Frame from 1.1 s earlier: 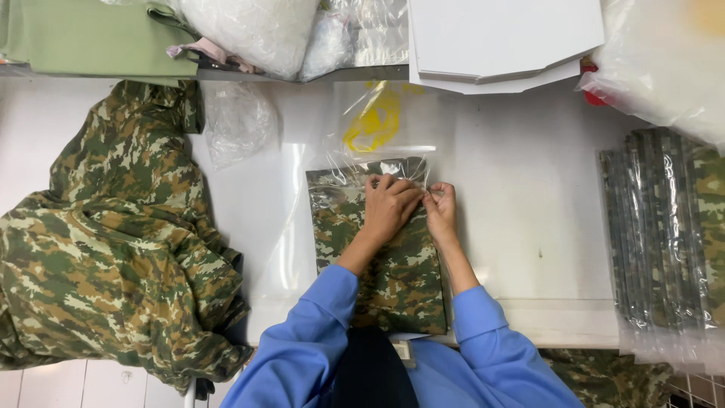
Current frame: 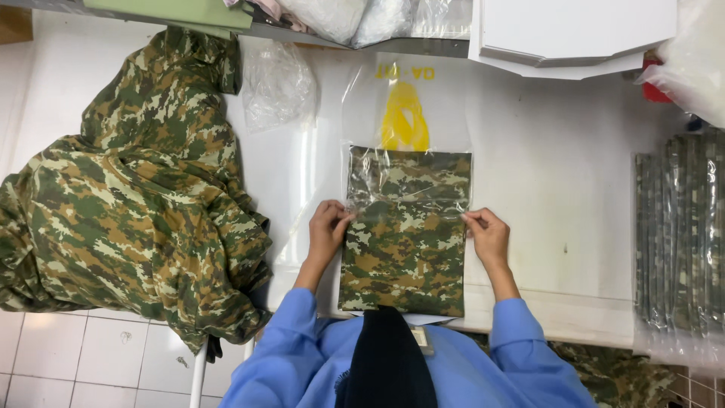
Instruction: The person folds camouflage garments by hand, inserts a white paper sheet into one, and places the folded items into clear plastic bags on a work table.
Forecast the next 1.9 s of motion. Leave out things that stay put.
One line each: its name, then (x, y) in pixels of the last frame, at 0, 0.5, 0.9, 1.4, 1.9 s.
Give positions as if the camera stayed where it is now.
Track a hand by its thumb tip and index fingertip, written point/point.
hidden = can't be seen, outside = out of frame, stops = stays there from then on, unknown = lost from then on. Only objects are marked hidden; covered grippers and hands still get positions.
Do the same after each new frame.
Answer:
folded camouflage garment with white paper insert: (406, 231) (432, 204) (436, 179) (380, 210) (377, 210)
clear plastic bag with yellow print: (408, 136) (432, 197) (439, 172) (369, 208) (362, 209)
left hand: (355, 218)/(348, 220) (381, 273)/(373, 274) (413, 282)/(412, 283) (478, 234)/(474, 230) (471, 253)/(472, 250)
right hand: (463, 218)/(465, 217) (506, 284)/(492, 277) (465, 258)/(474, 253) (443, 283)/(445, 275) (439, 285)/(455, 258)

